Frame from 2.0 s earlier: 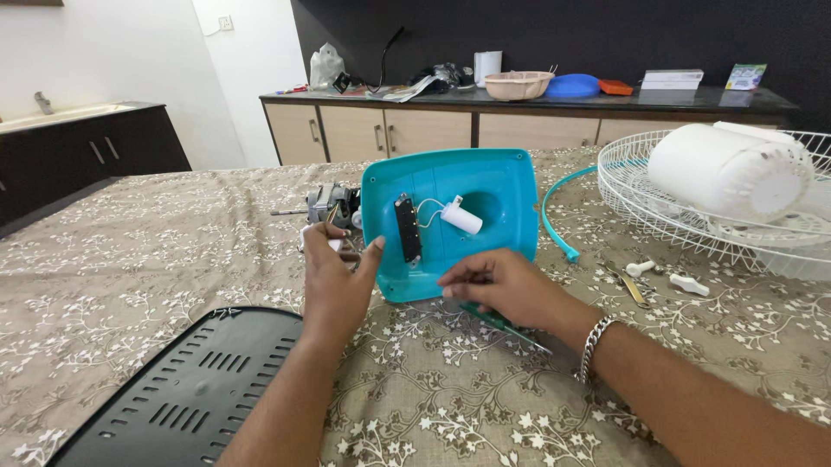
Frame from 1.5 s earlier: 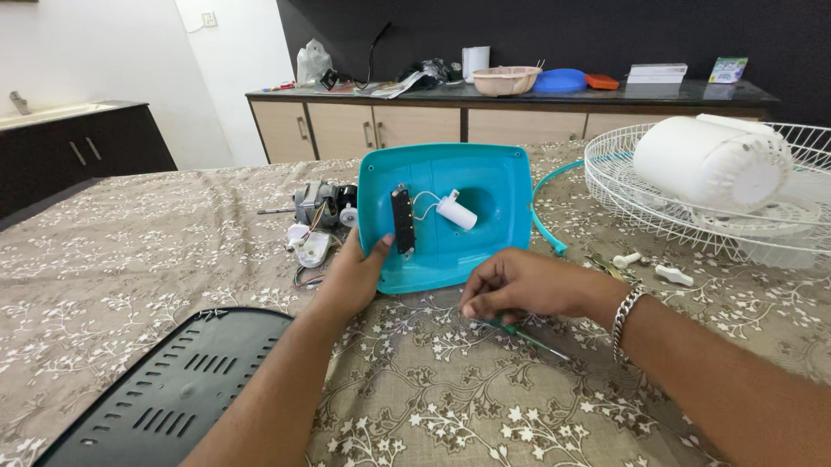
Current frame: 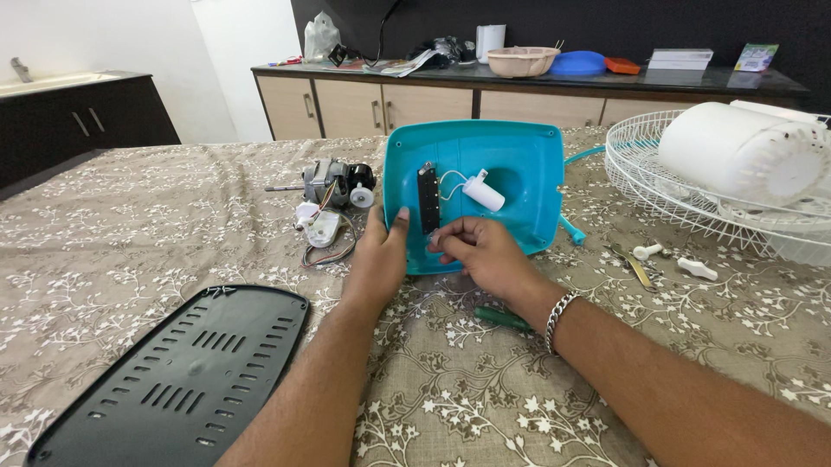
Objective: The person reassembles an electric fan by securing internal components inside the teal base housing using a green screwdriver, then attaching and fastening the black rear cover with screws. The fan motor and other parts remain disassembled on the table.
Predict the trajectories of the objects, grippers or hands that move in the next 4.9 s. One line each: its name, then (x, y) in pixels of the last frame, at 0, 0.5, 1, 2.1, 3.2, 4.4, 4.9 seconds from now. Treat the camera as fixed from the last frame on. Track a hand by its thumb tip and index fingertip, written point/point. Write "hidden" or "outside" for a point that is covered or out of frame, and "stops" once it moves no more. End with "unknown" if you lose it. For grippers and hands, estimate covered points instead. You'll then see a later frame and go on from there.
teal fan base housing: (474, 195) (456, 190) (459, 192) (458, 190) (455, 192) (464, 193) (468, 195)
small metal screw: (432, 241) (434, 240) (437, 241) (435, 239) hidden (447, 249) (449, 243)
left hand: (401, 214)/(393, 212) (407, 237)/(388, 224) (409, 239)/(390, 224) (410, 237)/(391, 220) (404, 237)/(386, 208) (412, 236)/(396, 211) (417, 238)/(390, 206)
right hand: (441, 240)/(435, 243) (439, 237)/(438, 236) (441, 241)/(439, 237) (436, 242)/(441, 239) (446, 280)/(450, 268) (450, 252)/(458, 255) (451, 248)/(453, 240)

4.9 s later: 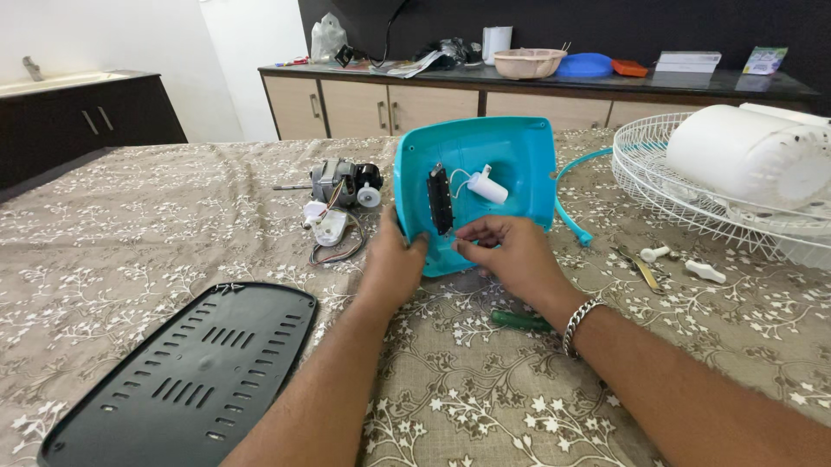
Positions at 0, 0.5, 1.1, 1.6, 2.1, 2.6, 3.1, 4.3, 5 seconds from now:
left hand: (423, 236)/(397, 203) (429, 237)/(400, 202) (430, 238)/(403, 204) (431, 237)/(403, 203) (430, 239)/(404, 206) (435, 239)/(385, 196) (449, 252)/(444, 224) (451, 248)/(445, 231) (453, 252)/(436, 233)
right hand: (457, 246)/(459, 238) (458, 242)/(457, 239) (457, 247)/(455, 241) (461, 241)/(454, 241) (462, 239)/(454, 241) (458, 238)/(456, 239) (460, 237)/(458, 241) (466, 235)/(460, 228) (498, 310)/(495, 296)

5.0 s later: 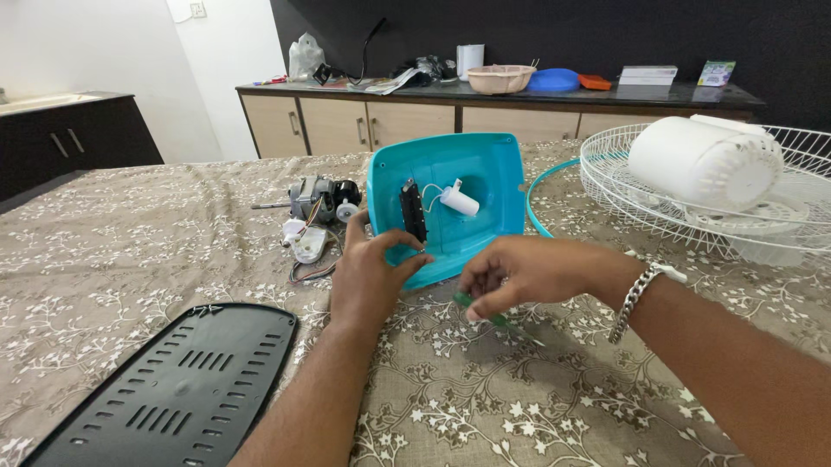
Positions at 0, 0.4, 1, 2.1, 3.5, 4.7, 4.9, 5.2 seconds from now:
green screwdriver: (496, 318) (474, 209) (446, 236) (451, 263) (448, 263) (454, 255) (460, 255) (457, 261)
right hand: (477, 318)/(474, 305) (491, 208)/(477, 221) (447, 237)/(443, 245) (440, 272)/(435, 252) (432, 278)/(433, 250) (444, 266)/(452, 246) (450, 266)/(459, 253) (446, 270)/(456, 260)

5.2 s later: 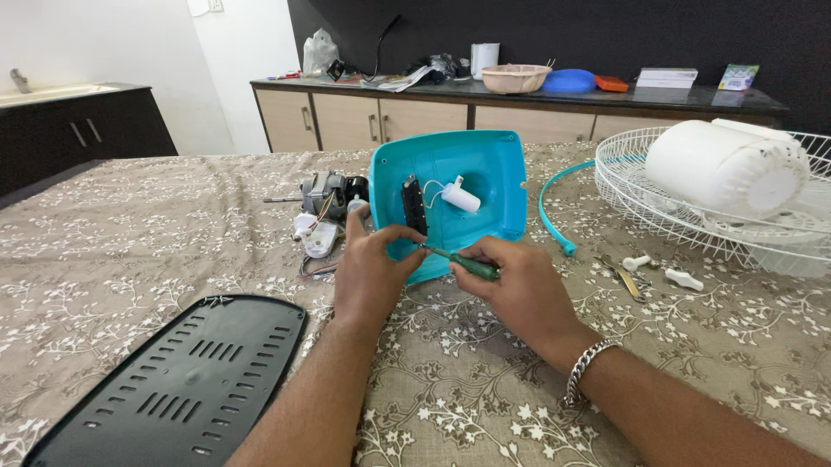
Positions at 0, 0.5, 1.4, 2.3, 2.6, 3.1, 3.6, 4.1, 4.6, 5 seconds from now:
green screwdriver: (465, 262) (456, 256) (442, 255) (451, 260) (464, 260) (459, 262) (450, 257) stops
left hand: (428, 256)/(417, 239) (425, 256)/(419, 241) (421, 257)/(416, 242) (425, 256)/(422, 240) (426, 254)/(406, 221) (408, 236)/(384, 210) (408, 237)/(387, 197) stops
right hand: (454, 270)/(464, 261) (442, 275)/(448, 244) (446, 277)/(446, 260) (450, 262)/(464, 263) (457, 266)/(471, 256) (452, 266)/(461, 268) (452, 260)/(468, 261) (451, 260)/(467, 259) (443, 258)/(448, 271) (449, 267)/(454, 273)

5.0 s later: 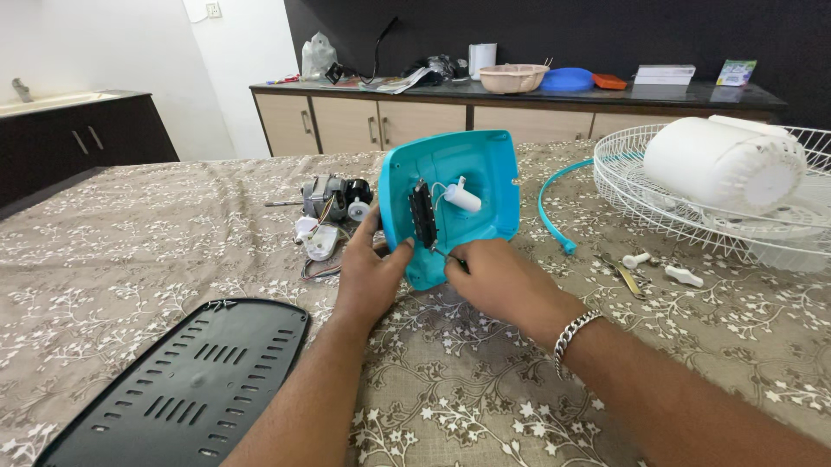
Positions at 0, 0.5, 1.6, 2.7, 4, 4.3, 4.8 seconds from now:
right hand: (453, 269)/(458, 275) (449, 255)/(463, 267) (449, 250)/(449, 253) (454, 265)/(457, 277) (454, 263)/(458, 263) (446, 262)/(459, 269) (444, 262)/(454, 262)

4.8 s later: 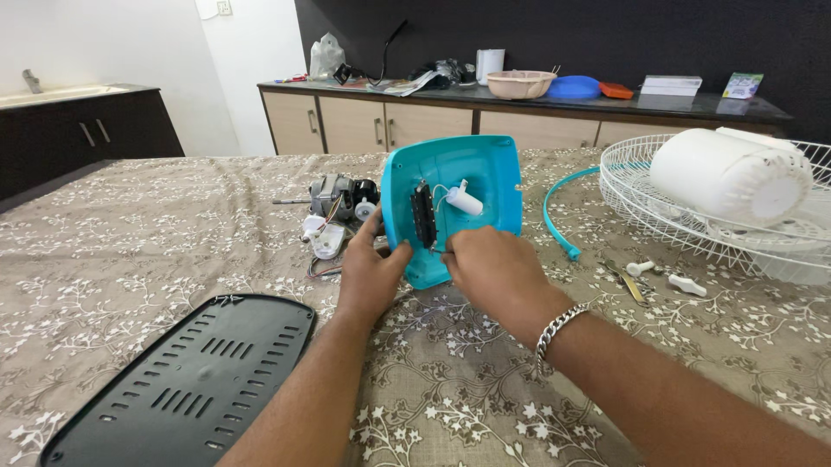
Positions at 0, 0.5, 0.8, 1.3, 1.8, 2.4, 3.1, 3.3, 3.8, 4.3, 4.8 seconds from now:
teal fan base housing: (452, 209) (452, 208) (454, 211) (452, 205) (465, 213) stops
green screwdriver: (445, 253) (445, 253) (458, 267) (475, 268) (581, 265) (593, 288) (608, 318) stops
small metal screw: hidden hidden hidden hidden hidden hidden hidden hidden hidden (243, 323) (250, 307)
left hand: (407, 246)/(387, 202) (404, 249)/(390, 202) (404, 249)/(391, 201) (400, 242)/(384, 206) (400, 224)/(405, 206) (235, 304)/(222, 280) (224, 310)/(217, 304) (223, 312)/(216, 302) (232, 310)/(230, 307) (239, 322)/(235, 324) (252, 309)/(251, 318)
right hand: (446, 261)/(455, 261) (444, 257)/(448, 269) (446, 260)/(448, 270) (463, 254)/(455, 265) (573, 289)/(587, 286) (509, 257)/(528, 269) (488, 220)/(477, 236) (508, 218)/(496, 231) (511, 218)/(494, 232) (500, 224)/(486, 237) (473, 237)/(454, 254)

